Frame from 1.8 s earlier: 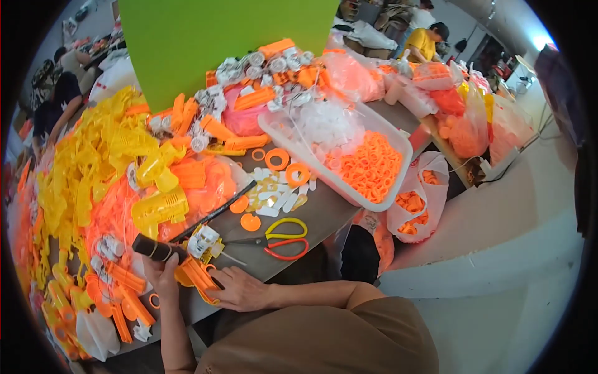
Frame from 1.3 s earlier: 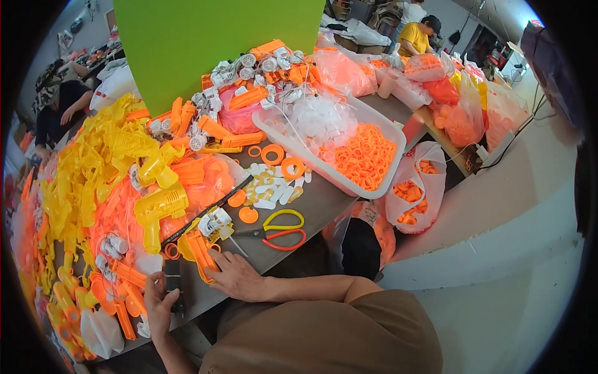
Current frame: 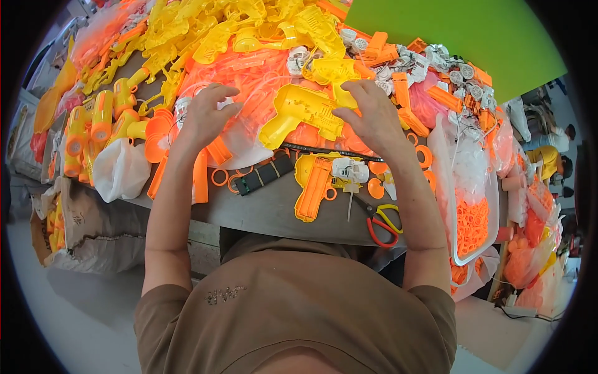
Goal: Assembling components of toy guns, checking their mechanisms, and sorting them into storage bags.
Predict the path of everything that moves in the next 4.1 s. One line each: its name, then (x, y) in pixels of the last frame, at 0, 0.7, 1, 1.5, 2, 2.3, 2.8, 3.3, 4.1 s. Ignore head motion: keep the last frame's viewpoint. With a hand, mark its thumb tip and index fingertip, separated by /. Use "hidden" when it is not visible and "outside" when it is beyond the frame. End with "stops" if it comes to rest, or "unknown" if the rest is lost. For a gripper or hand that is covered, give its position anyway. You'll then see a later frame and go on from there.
yellow toy gun shell half: (301, 112) (309, 114) (306, 123) (285, 88) (283, 98) stops
yellow toy gun shell half: (334, 74) (339, 72) (343, 66) (340, 76) (331, 77) (328, 75) (332, 75) stops
yellow toy gun shell half with open handle frame: hidden hidden hidden hidden (311, 34) outside (395, 104) (314, 170) (336, 171)
left hand: (239, 106)/(235, 94) (297, 124)/(292, 82) (289, 130)/(284, 95) (252, 73)/(256, 56) (313, 55)/(288, 62) (299, 13)/(288, 20) (347, 182)/(368, 140) (301, 202)/(301, 148) (319, 187)/(330, 153)
right hand: (343, 107)/(350, 93) (355, 103)/(362, 98) (368, 99)/(372, 94) (356, 116)/(365, 111) (339, 122)/(346, 117) (330, 120)/(338, 110) (377, 120)/(358, 98) (306, 243)/(295, 214) (363, 204)/(367, 188)

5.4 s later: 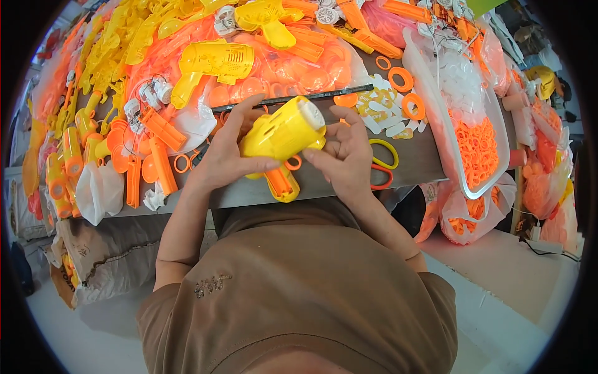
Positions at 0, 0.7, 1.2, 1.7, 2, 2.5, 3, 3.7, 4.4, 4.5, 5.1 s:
yellow and orange toy gun assembly: (280, 145) (264, 164) (285, 161) (279, 145) (278, 144) (285, 166) (292, 177) (299, 239) (296, 229) (294, 224) (292, 146)
yellow toy gun shell half with open handle frame: (282, 131) (241, 175) (283, 154) (283, 132) (283, 131) (286, 158) (293, 166) (299, 230) (295, 220) (294, 216) (290, 143)
left hand: (279, 166)/(263, 105) (267, 200)/(252, 135) (277, 184)/(276, 122) (197, 133)/(233, 97) (191, 136)/(229, 92) (277, 195)/(253, 115) (281, 188)/(295, 125) (282, 245)/(305, 206) (286, 237)/(308, 190) (287, 235)/(308, 184) (292, 170)/(286, 106)
right hand: (309, 152)/(332, 110) (301, 190)/(310, 116) (293, 193)/(300, 116) (292, 194)/(340, 107) (292, 192)/(342, 107) (284, 213)/(340, 141) (308, 232)/(311, 139) (324, 235)/(307, 219) (324, 219)/(310, 201) (323, 219)/(312, 193) (312, 154)/(322, 152)

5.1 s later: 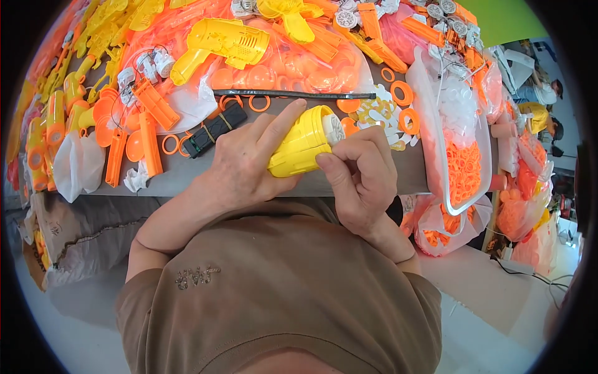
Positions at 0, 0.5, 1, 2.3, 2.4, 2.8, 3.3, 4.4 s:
yellow and orange toy gun assembly: (301, 142) (294, 146) (264, 105) (221, 108) (223, 114) (197, 109) (195, 116) (184, 65)
yellow toy gun shell half with open handle frame: (299, 138) (288, 145) (255, 100) (206, 100) (211, 113) (170, 103) (158, 102) (161, 55)
left hand: (292, 166)/(302, 101) (298, 169)/(292, 112) (258, 138)/(256, 74) (227, 131)/(214, 68) (236, 145)/(213, 75) (183, 145)/(203, 69) (177, 160)/(224, 78) (136, 71)/(175, 37)
right hand: (322, 154)/(334, 153) (291, 165)/(307, 105) (298, 104)/(320, 28) (313, 120)/(328, 112) (314, 119)/(326, 110) (311, 148)/(284, 96) (318, 178)/(290, 112) (229, 135)/(237, 90)

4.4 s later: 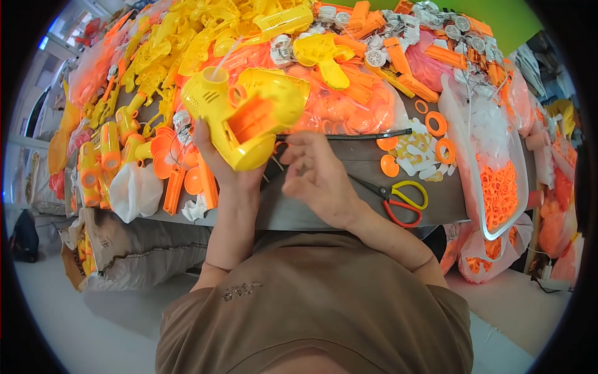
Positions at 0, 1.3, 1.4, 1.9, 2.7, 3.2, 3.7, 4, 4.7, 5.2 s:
yellow and orange toy gun assembly: (238, 117) (300, 204) (294, 196) (279, 170) (275, 180) (277, 190) (291, 188) (298, 196) (307, 193) (307, 193)
yellow toy gun shell half with open handle frame: (217, 108) (296, 204) (283, 191) (266, 168) (259, 177) (266, 186) (280, 184) (290, 190) (300, 186) (297, 181)
round orange end cap: (390, 165) (390, 165) (389, 165) (387, 163) (349, 184) (341, 200) (355, 201) (361, 213) (361, 233) (340, 246)
orange nozzle ring: (435, 123) (435, 123) (435, 123) (435, 123) (435, 123) (435, 123) (435, 123) (435, 123) (427, 111) (339, 135)
left hand: (196, 120)/(227, 91) (291, 209)/(293, 162) (282, 194)/(291, 157) (253, 155)/(265, 127) (252, 177)/(262, 134) (254, 184)/(272, 153) (277, 179)/(285, 146) (287, 191)/(295, 155) (291, 183)/(315, 143) (286, 162)/(321, 147)
right hand: (281, 179)/(287, 138) (324, 201)/(335, 173) (363, 177)/(371, 158) (391, 175)/(390, 168) (351, 191)/(347, 186) (343, 205)/(339, 202) (398, 153)/(402, 147) (439, 139)/(443, 135) (428, 127)/(432, 121) (363, 150)/(363, 125)

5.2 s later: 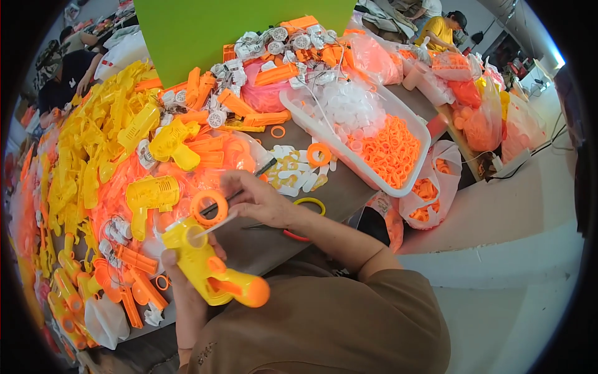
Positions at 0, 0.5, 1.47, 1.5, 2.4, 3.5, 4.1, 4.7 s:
yellow and orange toy gun assembly: (207, 266) (209, 273) (239, 278) (241, 278) (250, 282) (199, 224) (179, 211) (228, 227)
yellow toy gun shell half with open handle frame: (194, 262) (195, 267) (237, 284) (238, 285) (248, 285) (192, 224) (168, 203) (220, 225)
orange nozzle ring: (209, 208) (217, 219) (224, 243) (225, 243) (233, 255) (165, 188) (148, 168) (204, 193)
left hand: (177, 253)/(200, 225) (177, 266)/(203, 236) (249, 264)/(246, 238) (251, 265)/(247, 241) (252, 271)/(231, 241) (172, 206)/(177, 188) (188, 220)/(178, 195) (215, 240)/(193, 223)
right hand: (233, 208)/(222, 188) (241, 239)/(228, 223) (229, 249)/(214, 230) (230, 250)/(216, 231) (248, 264)/(238, 247) (251, 221)/(237, 203) (237, 194)/(227, 192) (268, 215)/(267, 217)

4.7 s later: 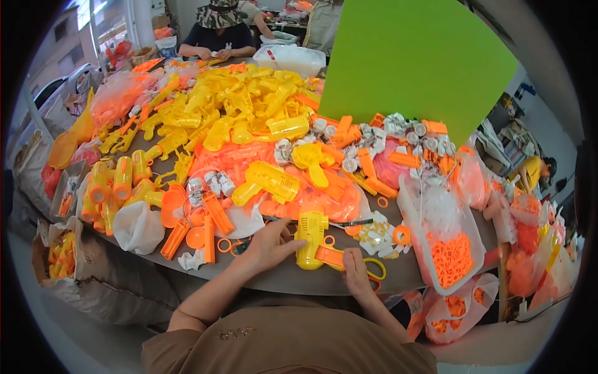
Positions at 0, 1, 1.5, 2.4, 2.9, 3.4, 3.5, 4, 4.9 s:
large beige woven sack: hidden hidden hidden (64, 66) (64, 66) (64, 66) (64, 66) (30, 102) (44, 105)
left hand: (301, 245)/(290, 223) (170, 79)/(174, 84) (76, 103)/(82, 105) (56, 168)/(59, 172) (43, 132)/(36, 150) unknown
right hand: (346, 254)/(342, 256) (352, 244)/(355, 238) (317, 228)/(318, 215) (311, 199)/(315, 189) (254, 136)/(256, 127) (149, 94)/(148, 86) (128, 107)/(127, 97) (70, 118)/(77, 114) (49, 100)/(48, 113)

